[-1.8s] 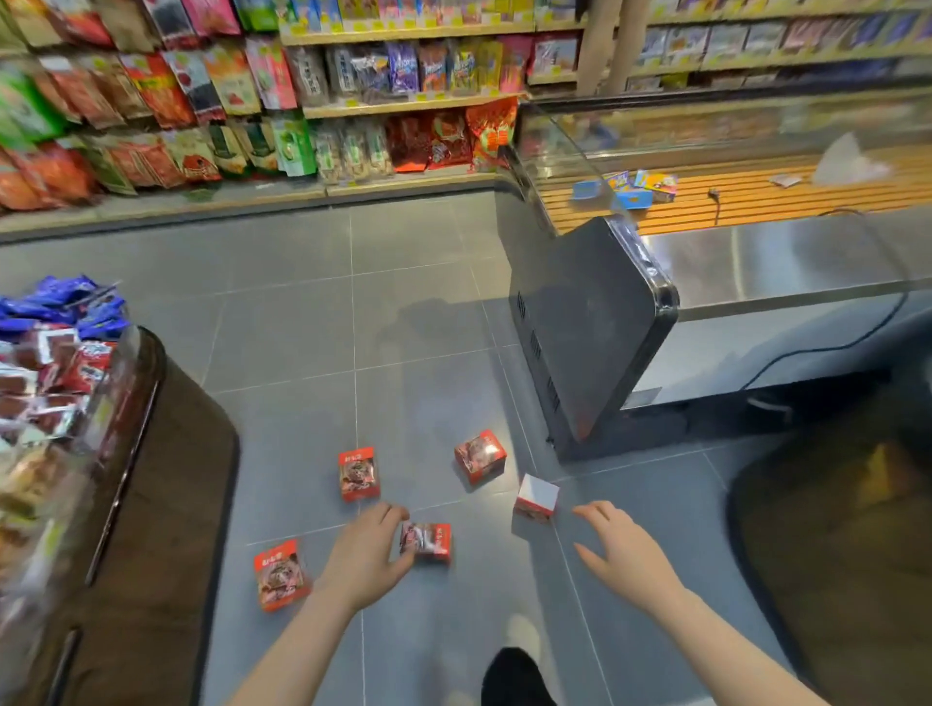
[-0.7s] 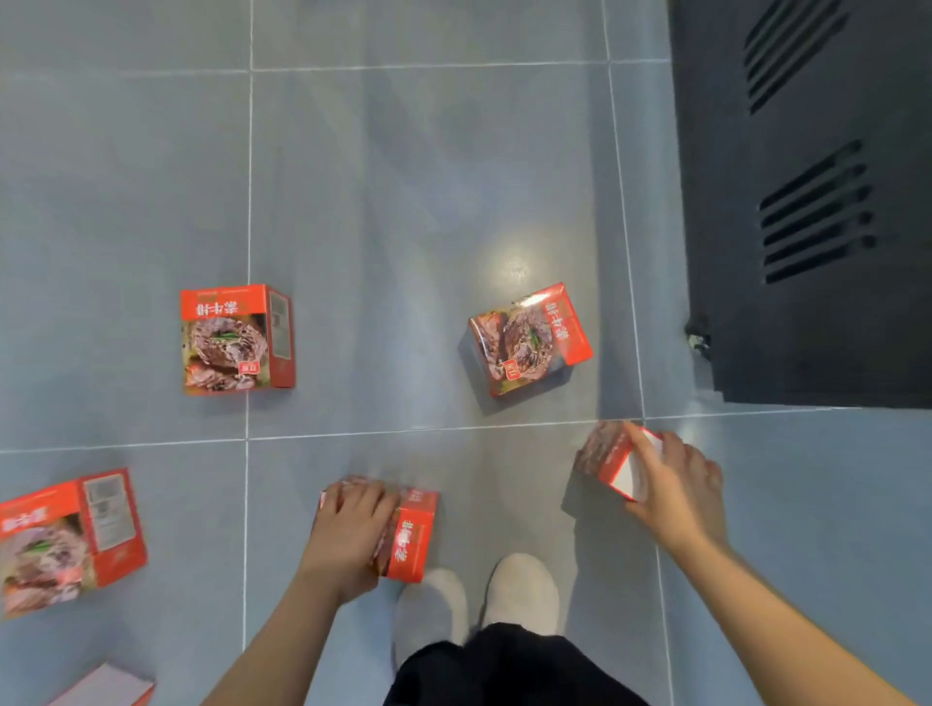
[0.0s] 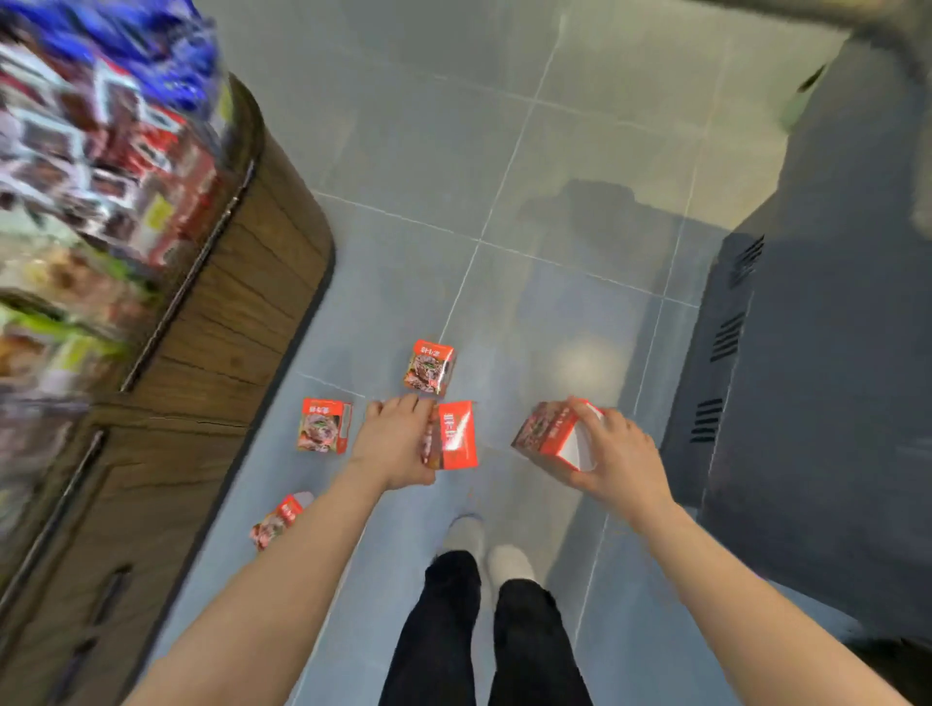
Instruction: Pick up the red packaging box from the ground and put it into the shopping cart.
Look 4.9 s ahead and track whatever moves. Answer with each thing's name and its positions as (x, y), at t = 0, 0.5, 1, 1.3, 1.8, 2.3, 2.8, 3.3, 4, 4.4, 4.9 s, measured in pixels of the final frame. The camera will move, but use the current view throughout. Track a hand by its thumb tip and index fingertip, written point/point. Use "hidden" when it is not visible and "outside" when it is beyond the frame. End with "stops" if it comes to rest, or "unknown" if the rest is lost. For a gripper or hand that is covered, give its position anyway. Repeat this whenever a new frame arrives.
red packaging box: (441, 435) (234, 576) outside hidden hidden hidden hidden hidden hidden hidden hidden
red packaging box: (558, 438) (398, 505) outside outside hidden hidden hidden hidden hidden hidden hidden
left hand: (431, 474)/(432, 409) (264, 626)/(202, 540) outside unknown
right hand: (547, 466)/(570, 403) (387, 533)/(387, 413) outside unknown

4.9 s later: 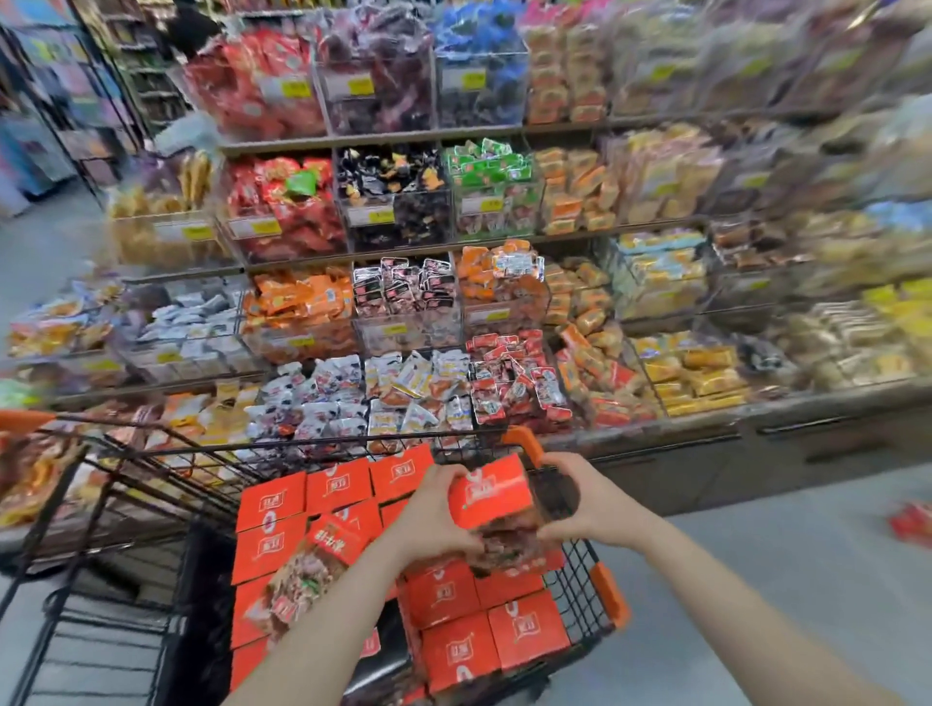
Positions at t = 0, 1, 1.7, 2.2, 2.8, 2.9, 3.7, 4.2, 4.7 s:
red packaging box: (309, 579) (327, 551) (427, 464) (517, 474) (483, 486) (479, 487) (476, 496) hidden hidden
red packaging box: (498, 509) (461, 461) (462, 457) (463, 453) (463, 453) (463, 453) (463, 453) hidden hidden
left hand: (484, 548)/(469, 473) (352, 602)/(265, 564) (420, 514)/(374, 431) (512, 512)/(484, 448) (447, 583)/(422, 504) (446, 585)/(422, 506) (522, 418)/(515, 379) (856, 496)/(839, 439) outside
right hand: (532, 535)/(535, 459) (476, 482)/(462, 428) (456, 499)/(430, 432) (533, 502)/(504, 435) (495, 518)/(480, 465) (493, 520)/(478, 464) (636, 449)/(635, 418) outside outside

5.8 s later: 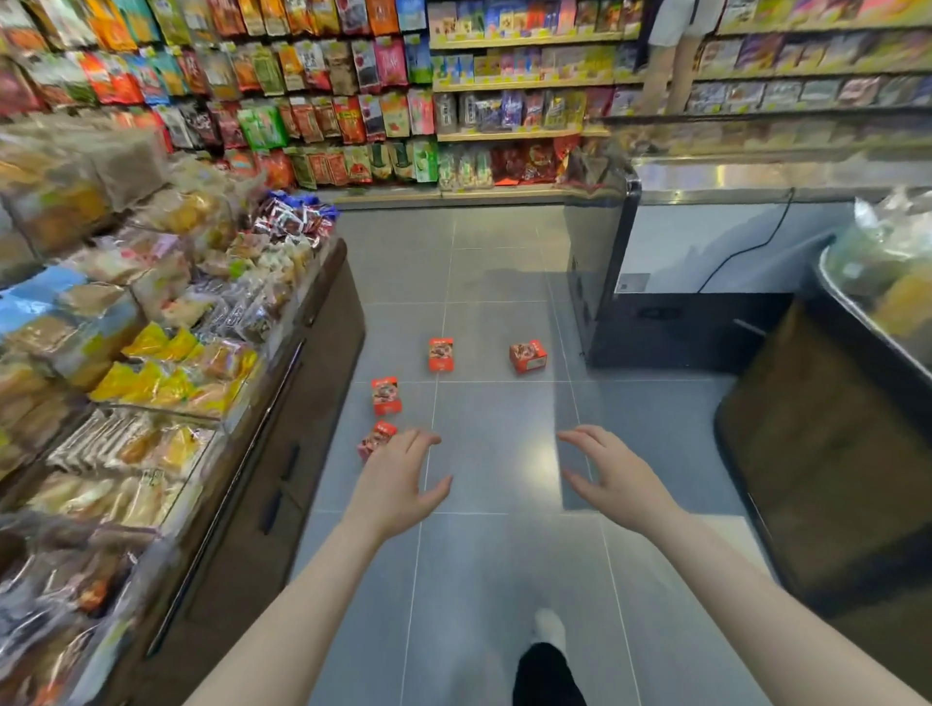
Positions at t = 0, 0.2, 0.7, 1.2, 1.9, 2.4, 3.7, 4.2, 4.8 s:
red packaging box: (377, 440) (377, 440) (377, 440) (377, 440) (377, 440) (377, 440) (366, 362) (383, 307) (465, 405)
red packaging box: (386, 396) (386, 396) (386, 396) (386, 396) (386, 396) (386, 396) (357, 339) (352, 302) (374, 383)
left hand: (449, 478)/(436, 449) (460, 418)/(448, 399) (440, 350)/(430, 345) (389, 295)/(380, 298) (358, 301)/(348, 313) (381, 362)/(367, 370) (379, 354)/(350, 362) (383, 286)/(356, 314) (455, 377)/(442, 425)
right hand: (565, 468)/(558, 433) (554, 411)/(547, 380) (522, 333)/(516, 316) (461, 284)/(456, 274) (394, 256)/(384, 262) (384, 316)/(366, 319) (367, 322)/(337, 329) (366, 279)/(330, 284) (391, 355)/(339, 370)

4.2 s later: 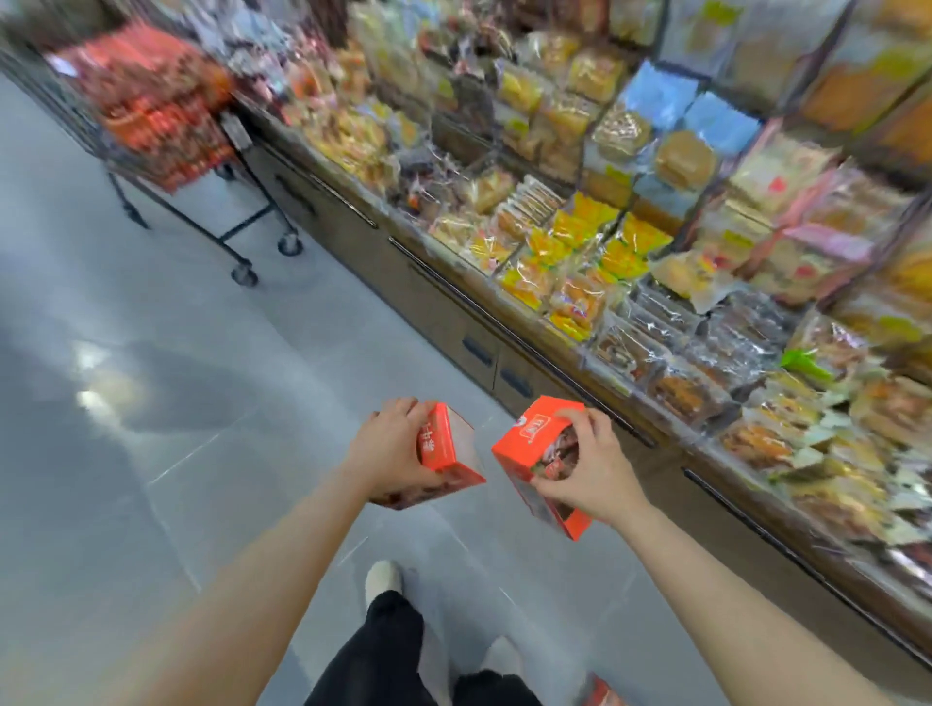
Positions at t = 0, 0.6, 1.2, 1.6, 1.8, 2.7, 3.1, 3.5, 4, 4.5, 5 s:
red packaging box: (434, 459) (113, 366) (46, 236) (35, 180) (18, 163) outside outside outside outside outside outside
red packaging box: (546, 463) (267, 337) (163, 177) (115, 115) (84, 94) (21, 24) (34, 32) (41, 32) (68, 49) (74, 53) outside
left hand: (463, 480)/(440, 403) (131, 373)/(112, 317) (57, 228)/(24, 199) (43, 170)/(14, 150) (22, 154)/outside outside outside outside outside outside outside
right hand: (532, 482)/(555, 415) (247, 342)/(284, 284) (157, 181)/(172, 142) (114, 124)/(127, 92) (82, 100)/(101, 74) (30, 34)/(50, 10) (43, 47)/(73, 29) (47, 52)/(85, 42) (78, 87)/(101, 85) (103, 88)/(117, 65) (30, 56)/(65, 46)

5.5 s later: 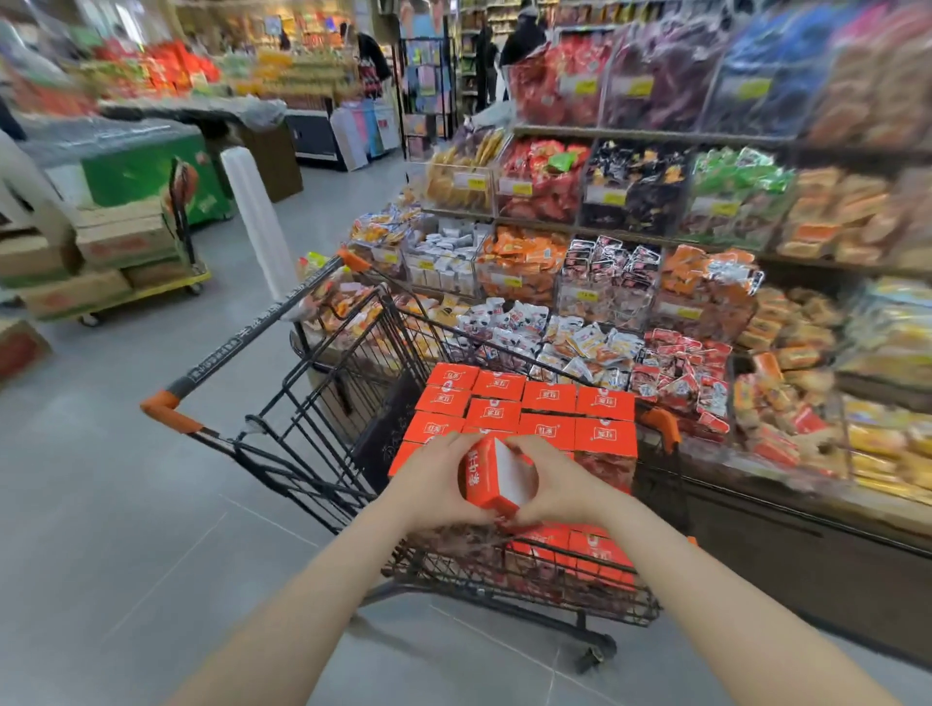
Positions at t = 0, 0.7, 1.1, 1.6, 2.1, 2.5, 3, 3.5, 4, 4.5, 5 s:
red packaging box: (492, 477) (558, 456) (579, 477) (546, 513) (539, 511) (539, 511) hidden hidden hidden hidden hidden
left hand: (506, 520)/(489, 434) (553, 484)/(542, 406) (585, 498)/(569, 421) (499, 506)/(494, 481) (500, 505)/(490, 474) (611, 452)/(603, 418) outside unknown
right hand: (510, 521)/(502, 442) (594, 490)/(603, 399) (602, 507)/(597, 442) (568, 545)/(566, 489) (564, 511)/(567, 467) (694, 503)/(709, 469) outside unknown

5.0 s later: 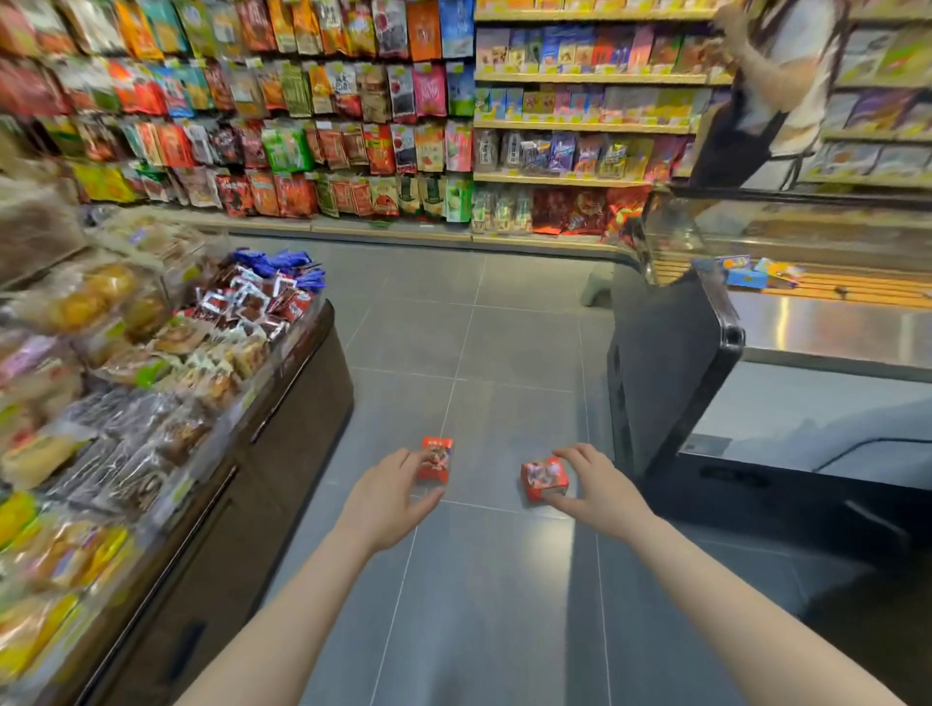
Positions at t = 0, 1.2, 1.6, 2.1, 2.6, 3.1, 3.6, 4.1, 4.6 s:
red packaging box: (435, 459) (435, 459) (435, 459) (434, 456) (439, 364) (393, 349) (227, 436) outside hidden
red packaging box: (545, 479) (545, 479) (545, 479) (539, 472) (498, 363) (454, 321) (306, 341) (51, 503) outside
left hand: (442, 489)/(429, 459) (458, 392)/(445, 399) (457, 449)/(438, 439) (448, 452)/(433, 437) (454, 359)/(434, 349) (409, 344)/(365, 323) (258, 412)/(156, 391) outside unknown
right hand: (546, 495)/(552, 453) (531, 424)/(536, 406) (541, 489)/(526, 464) (534, 487)/(526, 474) (501, 370)/(494, 355) (453, 319)/(441, 305) (303, 348)/(266, 311) (14, 535)/outside outside

